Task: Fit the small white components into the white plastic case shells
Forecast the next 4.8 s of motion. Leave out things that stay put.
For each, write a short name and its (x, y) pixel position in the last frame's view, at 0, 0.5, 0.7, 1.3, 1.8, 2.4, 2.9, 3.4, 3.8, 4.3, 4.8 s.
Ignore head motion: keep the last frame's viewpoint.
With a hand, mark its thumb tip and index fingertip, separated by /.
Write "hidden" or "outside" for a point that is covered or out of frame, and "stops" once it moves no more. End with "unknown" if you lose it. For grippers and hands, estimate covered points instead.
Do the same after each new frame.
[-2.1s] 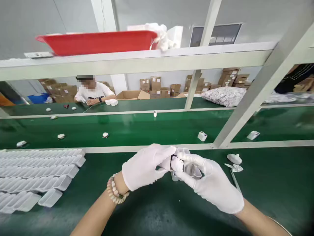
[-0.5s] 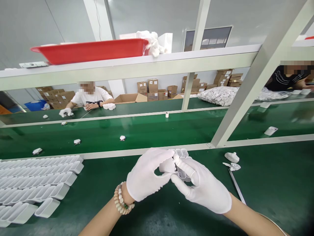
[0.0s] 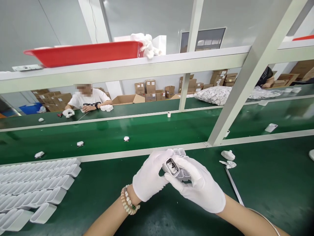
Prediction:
white plastic case shell: (171, 167) (170, 168) (169, 166) (172, 140) (230, 128) stops
white plastic case shell: hidden hidden hidden (170, 163) (166, 164) (151, 149) (155, 158) (157, 160) stops
small white component: (127, 139) (127, 139) (127, 139) (127, 139) (127, 139) (141, 133) (160, 151) (162, 154) (158, 153) (159, 154) (160, 154)
left hand: (171, 171)/(175, 154) (175, 173)/(175, 152) (175, 174)/(176, 154) (165, 164)/(166, 152) (171, 168)/(167, 172) (155, 157)/(155, 142) (151, 163)/(161, 147) (153, 165)/(163, 148) (152, 165)/(164, 148) (153, 166)/(162, 150) (153, 167)/(163, 152)
right hand: (170, 173)/(170, 162) (170, 175)/(166, 164) (171, 174)/(166, 167) (179, 137)/(180, 139) (158, 137)/(156, 132) (152, 135)/(153, 132) (171, 167)/(166, 150) (169, 164)/(164, 159) (171, 165)/(164, 154) (168, 166)/(164, 153) (167, 164)/(163, 157)

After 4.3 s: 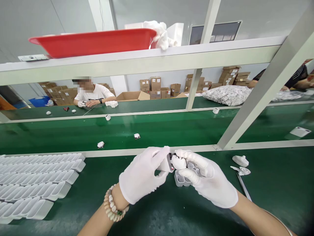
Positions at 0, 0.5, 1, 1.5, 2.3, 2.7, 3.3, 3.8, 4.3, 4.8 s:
white plastic case shell: (166, 163) (169, 164) (170, 166) (180, 166) (192, 134) (213, 134) (268, 135) stops
white plastic case shell: (180, 179) (180, 179) (180, 179) (180, 179) (180, 179) (179, 178) (177, 176) (167, 160) stops
small white component: (137, 136) (137, 136) (137, 136) (137, 136) (137, 136) (137, 136) (137, 136) (173, 137) (179, 160) (176, 161)
left hand: (161, 168)/(172, 152) (161, 169)/(172, 155) (164, 171)/(174, 158) (167, 171)/(171, 153) (178, 176)/(173, 157) (182, 187)/(179, 184) (183, 187)/(179, 175) (170, 166)/(169, 156) (171, 164)/(173, 156) (167, 165)/(170, 163)
right hand: (178, 171)/(173, 155) (177, 169)/(173, 160) (175, 170)/(164, 156) (172, 174)/(174, 156) (187, 134)/(186, 132) (180, 137)/(181, 132) (173, 138)/(172, 134) (172, 141)/(173, 135) (178, 169)/(175, 154) (176, 171)/(173, 161)

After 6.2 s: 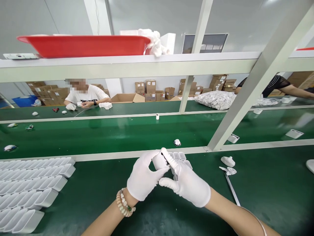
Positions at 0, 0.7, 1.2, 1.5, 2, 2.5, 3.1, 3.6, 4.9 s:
white plastic case shell: (160, 162) (178, 134) (178, 138) stops
white plastic case shell: (179, 179) (179, 179) (176, 180) (174, 180) (163, 165) (151, 153) (154, 161) stops
small white component: (177, 142) (177, 142) (177, 142) (195, 142) (179, 144) (159, 149) (157, 161) (161, 161) (159, 160)
left hand: (164, 167)/(162, 153) (171, 184)/(170, 165) (176, 188)/(173, 190) (176, 185)/(170, 187) (170, 169)/(162, 165) (154, 162)/(153, 147) (157, 169)/(161, 155) (155, 165)/(159, 150) (161, 169)/(161, 150)
right hand: (157, 180)/(161, 148) (176, 132)/(175, 133) (190, 135)/(192, 133) (191, 138)/(192, 137) (178, 133)/(178, 129) (167, 148)/(162, 141) (164, 167)/(160, 151) (166, 164)/(164, 153) (160, 172)/(159, 155)

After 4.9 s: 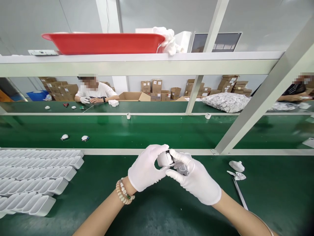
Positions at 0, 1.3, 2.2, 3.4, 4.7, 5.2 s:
white plastic case shell: (164, 159) (170, 166) (178, 159) (198, 147) (271, 139) (271, 139)
small white component: (170, 158) (174, 165) hidden hidden hidden hidden
white plastic case shell: hidden hidden hidden (182, 169) (166, 178) (150, 158)
left hand: (168, 168)/(169, 149) (170, 172)/(177, 161) (172, 167)/(168, 147) (182, 182)/(181, 175) (181, 188)/(178, 183) (158, 164)/(161, 155)

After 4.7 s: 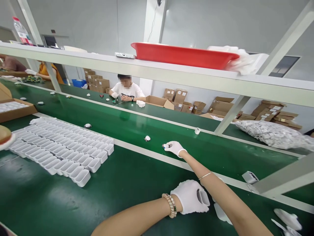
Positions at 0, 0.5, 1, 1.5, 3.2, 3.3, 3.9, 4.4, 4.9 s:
white plastic case shell: (203, 197) (213, 172) (233, 172) (228, 174) (240, 164) (234, 158) (257, 167) stops
small white component: hidden (294, 175) (245, 179) (242, 180) hidden hidden hidden hidden hidden
white plastic case shell: (219, 180) (219, 180) (219, 180) (219, 180) (219, 180) (219, 180) (206, 178) (211, 171) (219, 171)
small white component: (147, 138) (147, 138) (147, 138) (147, 138) (147, 138) (147, 138) (147, 138) (206, 164) (203, 174)
left hand: (211, 214)/(206, 207) (194, 179)/(198, 170) (199, 180)/(206, 173) (197, 179)/(201, 182) (197, 177)/(198, 160) (195, 181)/(195, 164) (198, 187)/(198, 178) (191, 177)/(196, 168) (193, 175)/(200, 167)

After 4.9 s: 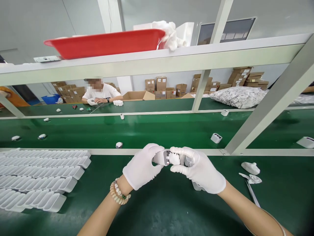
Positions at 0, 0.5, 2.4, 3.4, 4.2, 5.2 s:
white plastic case shell: (160, 158) (161, 160) (191, 138) (203, 146) (203, 146) hidden
white plastic case shell: (198, 182) (198, 182) (198, 182) (180, 181) (163, 164) (165, 165)
small white component: (119, 145) (119, 145) (119, 145) (119, 145) (170, 149) (176, 167)
left hand: (160, 163)/(165, 154) (161, 166)/(167, 158) (194, 188)/(195, 172) (187, 192)/(181, 191) (164, 168)/(170, 148) (166, 169)/(170, 151)
right hand: (170, 169)/(168, 153) (169, 170)/(166, 157) (190, 135)/(189, 137) (162, 143)/(164, 143) (174, 151)/(174, 141) (176, 175)/(172, 162)

